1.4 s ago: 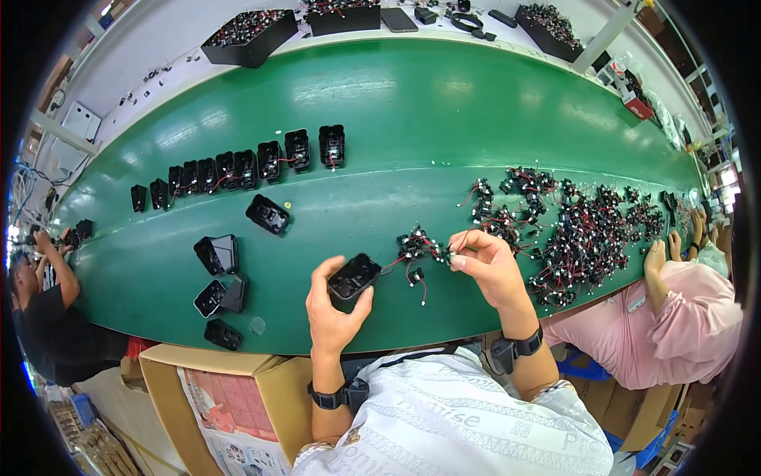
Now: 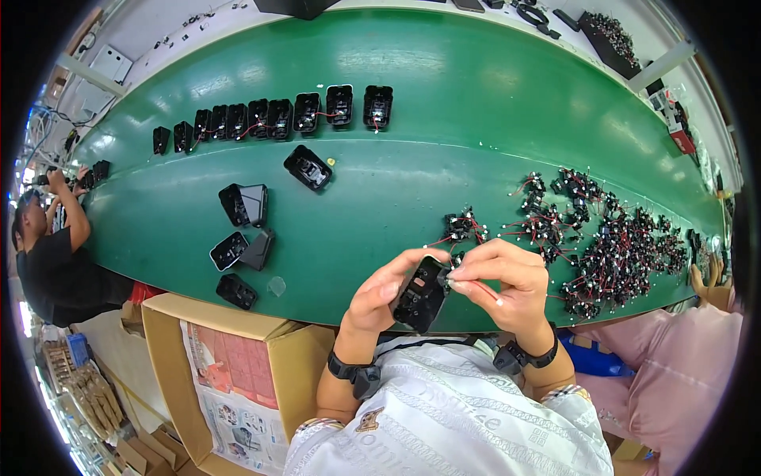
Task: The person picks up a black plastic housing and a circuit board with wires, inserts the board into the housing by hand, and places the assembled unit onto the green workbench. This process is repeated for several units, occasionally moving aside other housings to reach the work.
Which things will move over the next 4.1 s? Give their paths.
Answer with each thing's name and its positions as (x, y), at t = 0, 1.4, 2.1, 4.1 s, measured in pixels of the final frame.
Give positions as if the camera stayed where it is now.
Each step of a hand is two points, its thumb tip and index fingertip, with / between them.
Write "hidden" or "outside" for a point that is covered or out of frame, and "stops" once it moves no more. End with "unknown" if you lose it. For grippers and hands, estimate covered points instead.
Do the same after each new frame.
black plastic housing: (421, 294) (421, 286) (408, 286) (373, 202)
small circuit board with wires: (445, 276) (436, 290) (433, 291) hidden
left hand: (388, 289)/(441, 251) (361, 275)/(426, 272) (358, 278)/(427, 273) (377, 208)/(404, 199)
right hand: (452, 287)/(454, 276) (444, 299)/(450, 295) (438, 296)/(445, 287) (402, 231)/(397, 203)

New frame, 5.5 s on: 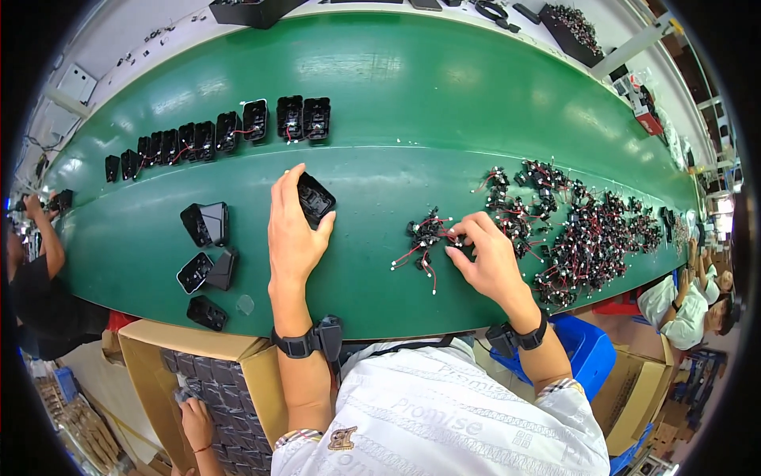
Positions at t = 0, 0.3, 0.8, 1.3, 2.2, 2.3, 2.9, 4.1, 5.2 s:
black plastic housing: (314, 200) (330, 205) (405, 252) (413, 268) (422, 262) (419, 259) (346, 116) (328, 124) (328, 124)
black plastic housing: (214, 223) (214, 223) (214, 223) (214, 223) (214, 223) (214, 223) (230, 216) (374, 239) (409, 257)
small circuit board with wires: (454, 240) (478, 210) (451, 248) (458, 264) (426, 269) (424, 265) hidden hidden hidden
small circuit board with wires: hidden hidden hidden hidden hidden hidden hidden (438, 228) (432, 270)
left hand: (327, 216)/(301, 166) (346, 220)/(318, 167) (416, 284)/(388, 205) (423, 301)/(402, 219) (437, 284)/(411, 219) (440, 283)/(410, 215) (253, 216)/(220, 206) (387, 257)/(363, 201) (427, 277)/(398, 220)
right hand: (451, 252)/(454, 225) (482, 217)/(475, 188) (454, 260)/(456, 250) (464, 272)/(464, 261) (435, 310)/(427, 271) (434, 303)/(426, 265) (345, 133)/(358, 124) (442, 233)/(445, 222) (437, 275)/(437, 265)

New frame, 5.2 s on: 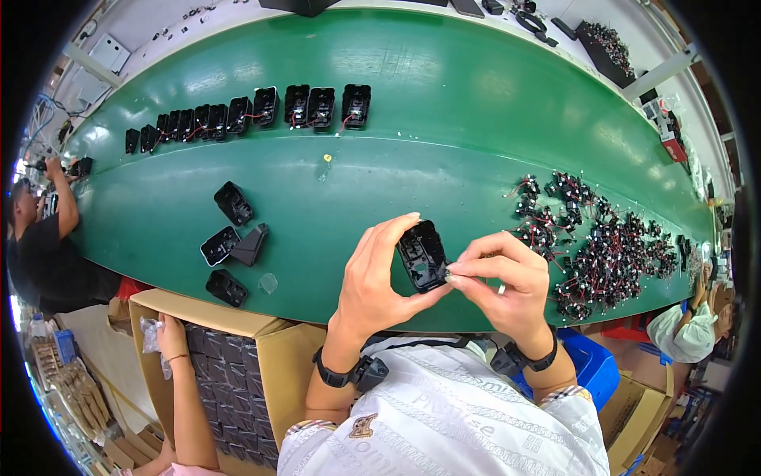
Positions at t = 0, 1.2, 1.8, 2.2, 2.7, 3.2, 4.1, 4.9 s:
black plastic housing: (422, 256) (436, 276) (429, 262) (426, 245) (426, 247) (398, 94) (393, 105) (393, 105)
black plastic housing: (250, 245) (250, 245) (250, 245) (250, 245) (250, 245) (250, 245) (376, 216) (458, 228)
small circuit board with wires: (445, 273) hidden (425, 271) hidden hidden hidden hidden hidden
left hand: (439, 280)/(415, 216) (441, 301)/(440, 229) (433, 275)/(419, 214) (460, 266)/(415, 207) (458, 264)/(416, 224) (301, 215)/(255, 192) (370, 240)/(369, 228) (459, 254)/(446, 203)
right hand: (449, 279)/(451, 269) (457, 306)/(449, 288) (445, 298)/(435, 272) (444, 281)/(445, 263) (463, 254)/(465, 272) (397, 115)/(409, 115) (511, 255)/(507, 229) (509, 226)/(511, 208)

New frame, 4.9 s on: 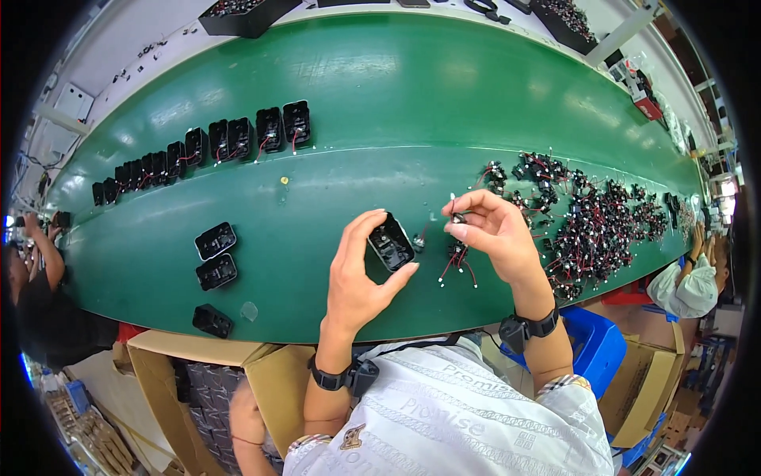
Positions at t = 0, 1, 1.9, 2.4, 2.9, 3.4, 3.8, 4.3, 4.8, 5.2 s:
black plastic housing: (390, 242) (395, 272) (395, 279) (419, 296) (420, 274) (424, 273) (421, 252) (355, 172) (323, 117) (309, 117)
black plastic housing: (216, 271) (216, 271) (216, 271) (216, 271) (216, 271) (216, 271) (216, 271) (216, 271) (215, 284) (320, 255)
small circuit board with wires: (458, 219) (440, 254) (444, 267) (432, 271) (420, 289) (422, 287) (419, 259) hidden hidden hidden
left hand: (408, 264)/(380, 213) (421, 283)/(420, 281) (414, 280)/(417, 269) (449, 332)/(424, 253) (433, 307)/(406, 228) (425, 291)/(415, 235) (429, 269)/(409, 218) (389, 208)/(324, 151) (276, 239)/(237, 233) (350, 256)/(336, 234)
right hand: (457, 225)/(457, 204) (440, 268)/(429, 242) (448, 269)/(452, 259) (440, 277)/(447, 268) (430, 291)/(432, 288) (438, 288)/(436, 288) (437, 277)/(433, 264) (357, 194)/(360, 169) (336, 131)/(336, 110) (482, 214)/(488, 204)

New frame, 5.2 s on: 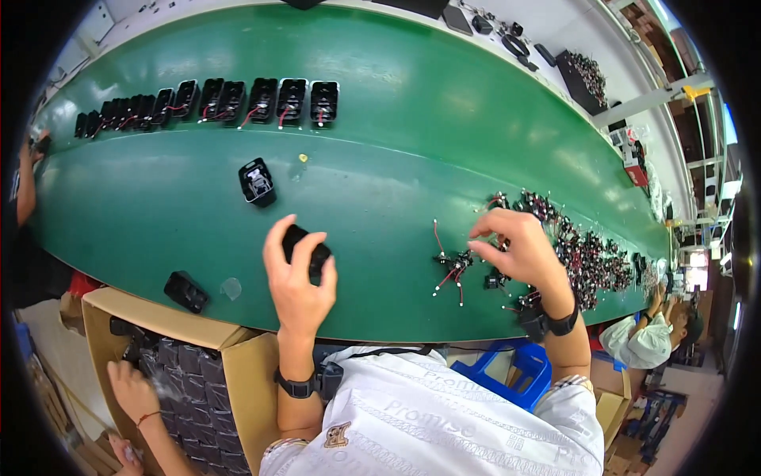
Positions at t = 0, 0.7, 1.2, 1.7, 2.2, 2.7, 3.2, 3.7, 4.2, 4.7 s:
black plastic housing: (304, 253) (380, 262) (426, 280) (428, 298) (419, 274) (401, 273) (347, 139) (341, 218) (356, 233) (348, 258)
small circuit board with wires: hidden (456, 248) (438, 297) (427, 312) (416, 280) hidden hidden hidden hidden (351, 266)
left hand: (323, 258)/(314, 231) (385, 277)/(380, 227) (432, 305)/(418, 240) (424, 319)/(425, 252) (419, 291)/(413, 239) (431, 280)/(398, 215) (344, 223)/(288, 177) (382, 232)/(325, 178) (404, 267)/(347, 180) (371, 305)/(331, 206)
right hand: (469, 241)/(477, 232) (456, 249)/(452, 246) (443, 301)/(454, 293) (440, 319)/(441, 314) (433, 314)/(432, 288) (420, 295)/(419, 267) (370, 131)/(367, 134) (376, 222)/(369, 214) (390, 236)/(378, 217) (382, 288)/(361, 271)

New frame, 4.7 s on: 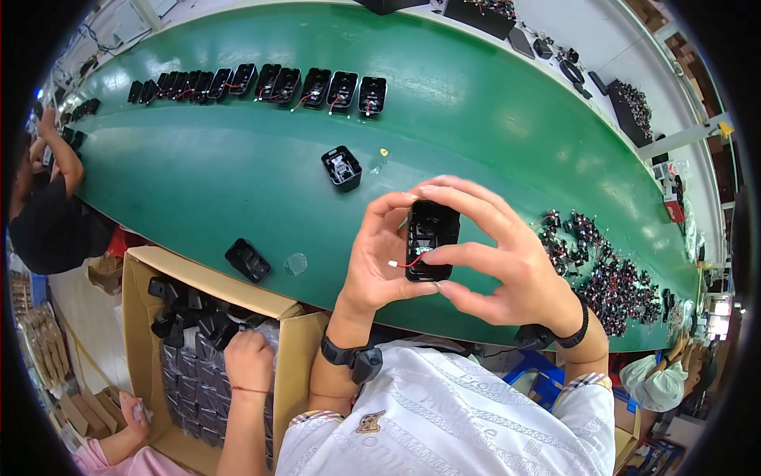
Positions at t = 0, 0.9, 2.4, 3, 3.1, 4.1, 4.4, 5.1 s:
black plastic housing: (432, 240) (405, 99) stops
black plastic housing: (341, 168) (352, 174) (413, 206) (413, 206) (413, 206) (408, 214) (464, 249) (485, 257)
small circuit board with wires: hidden hidden (498, 245) (497, 261) (499, 261) (500, 273) (485, 265) (509, 278)
left hand: (435, 295)/(412, 194) (367, 188)/(342, 151) (488, 246)/(490, 239) (492, 270)/(489, 252) (494, 273)/(490, 252) (416, 241)/(412, 191) (467, 277)/(477, 217) (471, 249)/(474, 207)
right hand: (449, 280)/(436, 258) (425, 113)/(432, 84) (517, 250)/(524, 233) (509, 264)/(513, 249) (511, 268)/(517, 247) (501, 275)/(510, 268) (491, 268)/(501, 262) (510, 277)/(521, 274)

